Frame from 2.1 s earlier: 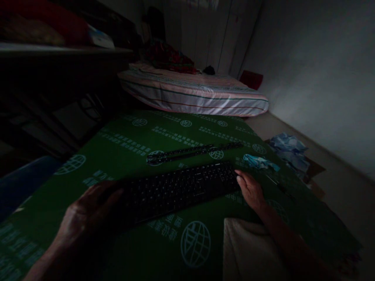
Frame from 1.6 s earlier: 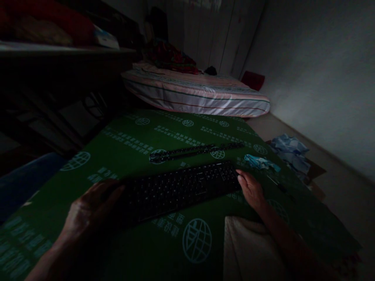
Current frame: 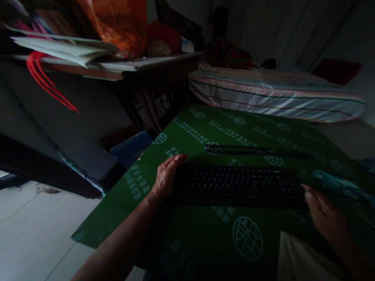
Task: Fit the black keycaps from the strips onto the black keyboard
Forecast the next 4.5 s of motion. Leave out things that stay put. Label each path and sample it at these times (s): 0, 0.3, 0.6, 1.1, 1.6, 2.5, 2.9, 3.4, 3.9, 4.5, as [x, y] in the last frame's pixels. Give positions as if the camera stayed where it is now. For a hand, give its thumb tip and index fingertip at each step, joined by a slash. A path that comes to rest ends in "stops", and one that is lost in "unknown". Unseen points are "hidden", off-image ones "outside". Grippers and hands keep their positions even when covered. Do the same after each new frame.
left hand: [180, 158]/[185, 157] [183, 158]/[189, 157] [182, 155]/[189, 155] [181, 154]/[189, 155] [180, 155]/[186, 156] [174, 161]/[174, 162] [167, 159]/[168, 159] [163, 158]/[164, 158] [164, 157]/[166, 158] [166, 157]/[168, 159]

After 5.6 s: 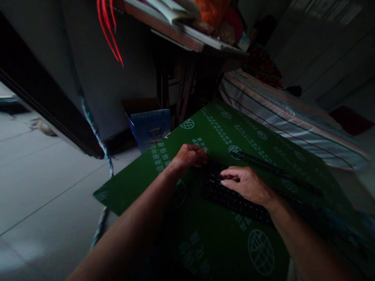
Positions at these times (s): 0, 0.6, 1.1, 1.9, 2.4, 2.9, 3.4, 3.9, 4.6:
black keycap: [223, 178] [214, 186] [212, 188] [212, 190] hidden hidden hidden hidden hidden
left hand: [207, 153]/[207, 155] [213, 178]/[209, 178] [210, 187]/[207, 182] [210, 188]/[208, 183] [211, 187]/[208, 183] [209, 187]/[209, 183] [212, 185]/[208, 181] [212, 184]/[208, 179] [210, 186]/[208, 178]
right hand: [222, 182]/[218, 180] [218, 190]/[215, 191] [217, 190]/[214, 193] [218, 193]/[212, 190] [208, 199]/[210, 185] [206, 200]/[208, 186] [212, 205]/[213, 190] [212, 202]/[212, 188] [210, 203]/[210, 188]

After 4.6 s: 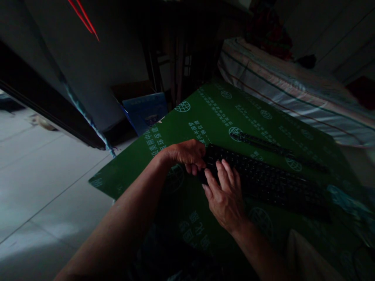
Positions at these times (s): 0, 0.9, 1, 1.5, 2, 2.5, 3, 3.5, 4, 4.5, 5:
left hand: [206, 169]/[205, 161] [208, 170]/[205, 160] [208, 170]/[205, 161] [208, 171]/[205, 162] [210, 170]/[205, 161] [212, 164]/[206, 162] [212, 163]/[205, 162] [212, 162]/[206, 162] [210, 161]/[205, 160] [204, 155]/[199, 153] [204, 154]/[199, 153]
right hand: [207, 185]/[207, 171] [214, 185]/[215, 172] [215, 184]/[216, 172] [213, 184]/[213, 174] [210, 185]/[212, 172] [203, 183]/[204, 171] [206, 183]/[208, 170] [209, 182]/[212, 171] [215, 180]/[221, 165] [209, 183]/[211, 171] [210, 182]/[212, 172]

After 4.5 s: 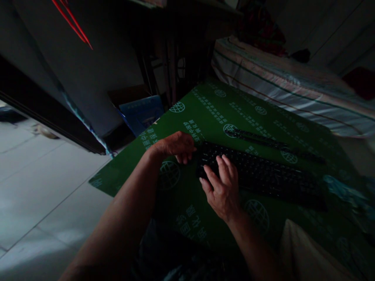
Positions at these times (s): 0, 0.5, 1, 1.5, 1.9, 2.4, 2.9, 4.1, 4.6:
right hand: [203, 178]/[205, 167] [204, 178]/[206, 168] [206, 177]/[208, 166] [203, 178]/[205, 166] [198, 179]/[200, 167] [204, 177]/[207, 170] [201, 177]/[203, 167] [240, 128]/[236, 128] [234, 129]/[232, 128]

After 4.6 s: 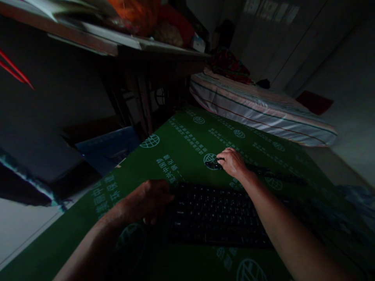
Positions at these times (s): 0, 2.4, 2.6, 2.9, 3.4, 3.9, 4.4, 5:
black keycap: [217, 162] [210, 261] [205, 256] [204, 248] [210, 236] [199, 229] [199, 229] hidden
left hand: [176, 197]/[165, 201] [183, 189]/[177, 185] [190, 195]/[181, 187] [189, 199]/[180, 194] [184, 200]/[177, 201] stops
right hand: [219, 161]/[216, 160] [209, 272]/[212, 269] [203, 266]/[205, 263] [204, 255]/[203, 252] [211, 238]/[207, 234] [202, 230]/[197, 228] [204, 231]/[196, 226] [196, 239]/[195, 226]

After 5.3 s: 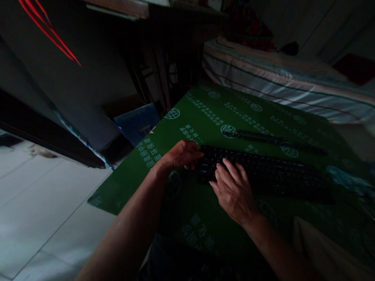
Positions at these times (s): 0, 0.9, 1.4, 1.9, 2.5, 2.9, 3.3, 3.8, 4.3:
left hand: [204, 156]/[200, 156] [204, 155]/[200, 155] [203, 155]/[200, 155] [204, 155]/[200, 155] [206, 157]/[200, 155] [208, 164]/[202, 148] [208, 166]/[202, 144] [208, 170]/[204, 143] [208, 159]/[204, 144]
right hand: [212, 182]/[212, 173] [215, 184]/[215, 175] [226, 178]/[225, 167] [217, 182]/[217, 173] [220, 179]/[219, 171] [224, 178]/[222, 170] stops

